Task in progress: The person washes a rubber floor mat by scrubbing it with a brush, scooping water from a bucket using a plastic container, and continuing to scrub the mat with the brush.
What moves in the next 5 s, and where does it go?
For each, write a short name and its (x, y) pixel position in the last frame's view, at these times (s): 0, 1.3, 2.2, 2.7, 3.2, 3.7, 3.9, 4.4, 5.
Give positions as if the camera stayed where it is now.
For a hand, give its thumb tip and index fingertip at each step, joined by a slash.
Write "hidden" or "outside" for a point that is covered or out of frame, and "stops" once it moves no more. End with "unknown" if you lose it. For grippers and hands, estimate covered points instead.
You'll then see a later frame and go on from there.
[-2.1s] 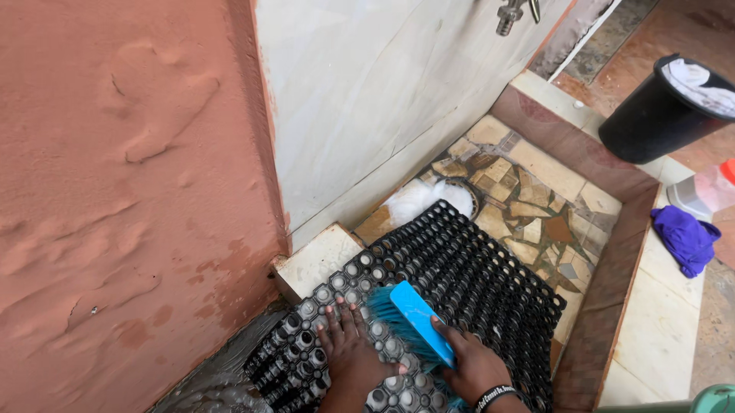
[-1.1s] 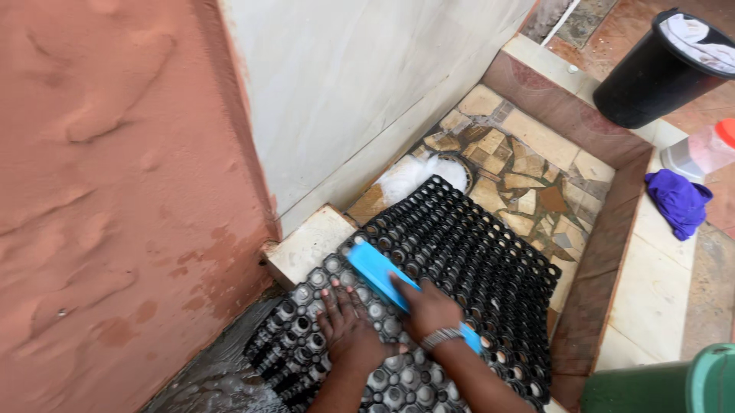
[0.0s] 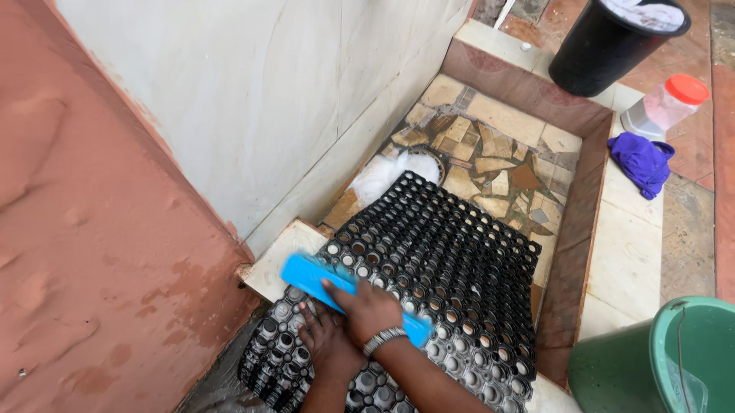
blue scrub brush: (342, 296) hidden hidden hidden (461, 409) (461, 409) (422, 380) (403, 371) (430, 325)
clear plastic container: (689, 390) (641, 379) (617, 370) (706, 372) (579, 343) (414, 304) (383, 292) (366, 288) (346, 275)
left hand: (382, 338)/(331, 293) (619, 412)/(587, 363) (639, 412)/(630, 400) outside/(659, 393) (510, 325)/(482, 315) (392, 316)/(397, 306) (365, 301)/(366, 285) (352, 293)/(352, 278) (338, 284)/(329, 273)
right hand: (345, 305)/(325, 283) (679, 376)/(679, 357) (642, 360)/(630, 340) (731, 367)/(713, 340) (599, 323)/(579, 305) (477, 300)/(456, 300) (409, 365)/(417, 337) (399, 383)/(390, 355) (440, 339)/(456, 281)

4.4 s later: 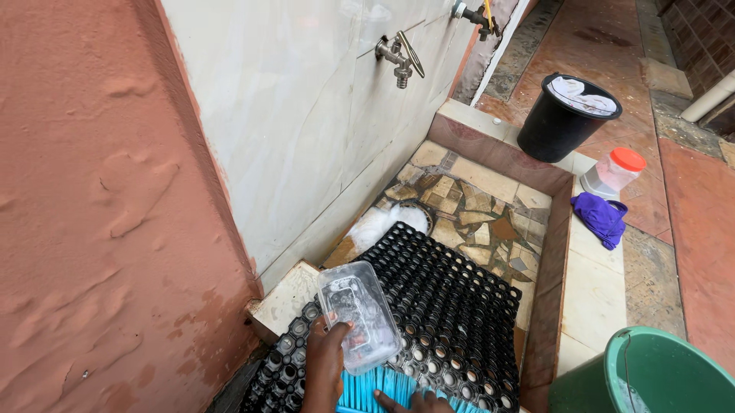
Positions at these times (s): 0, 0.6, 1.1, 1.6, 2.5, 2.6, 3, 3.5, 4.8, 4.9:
blue scrub brush: (393, 390) (413, 339) (394, 310) (379, 305) (364, 307) (347, 317) (353, 310) (335, 296) (415, 358) (410, 340)
clear plastic container: (358, 315) (342, 303) (341, 304) (341, 305) (295, 301) (294, 300) (293, 300) (288, 305) (325, 307) (339, 302)
left hand: (346, 322)/(345, 309) (334, 313)/(325, 305) (334, 312)/(324, 308) (337, 313)/(318, 314) (303, 312)/(279, 323) (299, 311)/(277, 320) (297, 312)/(272, 323) (294, 316)/(260, 322) (319, 314)/(304, 315) (334, 312)/(318, 313)
right hand: (392, 412)/(382, 386) (427, 364)/(437, 309) (407, 349)/(395, 321) (393, 337)/(383, 303) (390, 331)/(375, 302) (378, 349)/(354, 318) (377, 337)/(364, 300) (364, 326)/(349, 291) (433, 370)/(409, 335) (430, 359)/(408, 324)

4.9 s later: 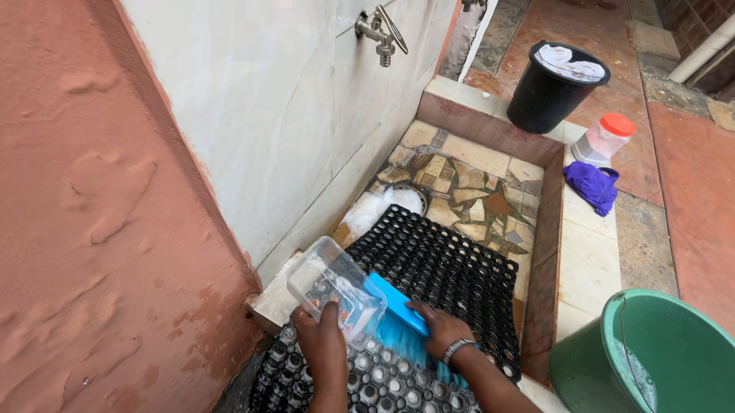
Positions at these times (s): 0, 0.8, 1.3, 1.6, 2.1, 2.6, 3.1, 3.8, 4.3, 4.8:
blue scrub brush: (407, 321) (438, 370) (457, 389) (441, 348) (445, 347) (443, 328) (458, 359) (499, 376) (486, 361) (472, 356)
clear plastic container: (335, 291) (381, 310) (400, 318) (412, 320) (422, 330) (446, 331) (443, 333) (436, 332) (421, 318) (412, 313)
left hand: (331, 301)/(316, 304) (382, 321)/(375, 310) (403, 330)/(389, 318) (417, 330)/(402, 318) (425, 342)/(412, 329) (460, 347)/(433, 330) (470, 342)/(433, 329) (459, 334)/(429, 329) (439, 321)/(412, 316) (429, 316)/(404, 318)
right hand: (431, 341)/(407, 308) (462, 398)/(436, 363) (473, 410)/(448, 375) (440, 361)/(447, 351) (447, 364)/(449, 337) (450, 366)/(458, 348) (458, 382)/(456, 367) (511, 397)/(491, 357) (495, 376)/(476, 340) (478, 377)/(466, 350)

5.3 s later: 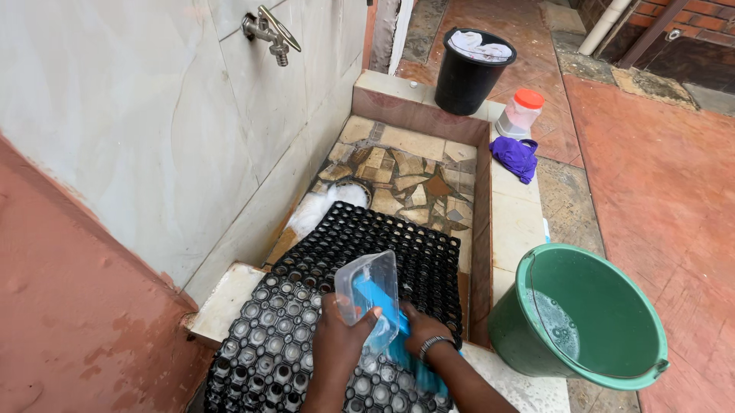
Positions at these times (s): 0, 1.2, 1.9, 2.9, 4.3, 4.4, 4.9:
blue scrub brush: (394, 324) (417, 330) (458, 332) (385, 318) (293, 278) (299, 308) (307, 329)
clear plastic container: (369, 298) (402, 304) (602, 294) (516, 293) stops
left hand: (376, 313)/(345, 308) (402, 332)/(403, 325) (559, 357)/(556, 306) (339, 358)/(324, 333) (355, 349)/(292, 334) (355, 359)/(294, 336) (347, 376)/(297, 331)
right hand: (411, 340)/(400, 306) (440, 359)/(440, 318) (639, 308)/(636, 290) (409, 339)/(423, 316) (323, 299)/(306, 273) (335, 336)/(309, 311) (349, 349)/(315, 328)

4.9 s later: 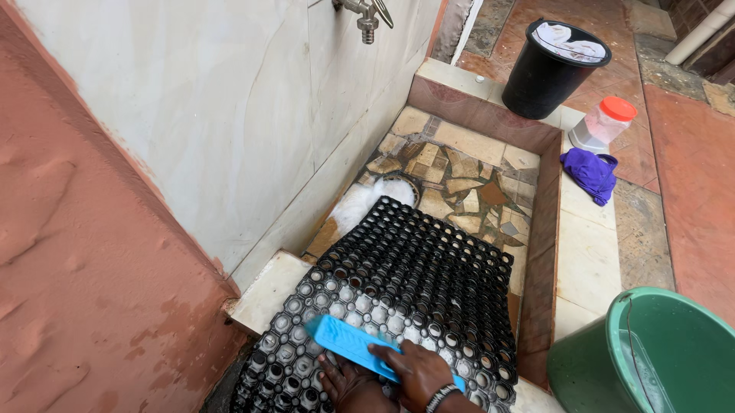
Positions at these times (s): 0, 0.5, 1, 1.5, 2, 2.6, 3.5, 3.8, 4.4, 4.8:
blue scrub brush: (370, 350) (388, 348) (401, 336) (403, 325) (439, 340) (422, 314) (417, 315) (423, 360) (432, 333) (436, 348)
right hand: (404, 377)/(371, 346) (414, 377)/(392, 341) (438, 362)/(411, 324) (426, 349)/(406, 316) (466, 365)/(441, 322) (448, 331)/(430, 299) (441, 342)/(425, 307) (453, 387)/(428, 351) (452, 361)/(431, 320) (461, 377)/(435, 338)

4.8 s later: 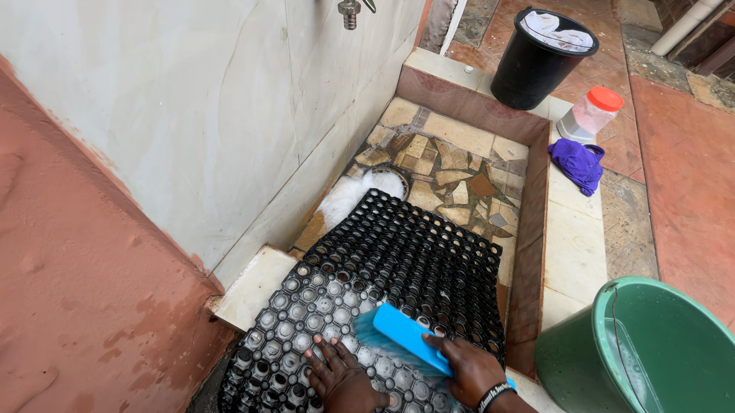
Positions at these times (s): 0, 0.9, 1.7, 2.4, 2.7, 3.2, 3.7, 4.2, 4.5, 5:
blue scrub brush: (418, 342) (389, 311) (461, 352) (401, 349) (428, 326) (418, 324) (409, 314) (405, 314) (433, 363) (432, 347)
right hand: (444, 370)/(420, 331) (414, 337)/(395, 302) (488, 383)/(470, 331) (426, 375)/(406, 346) (455, 354)/(440, 317) (437, 350)/(425, 316) (431, 339)/(422, 311) (431, 334)/(416, 305) (451, 382)/(435, 347) (449, 382)/(440, 335)

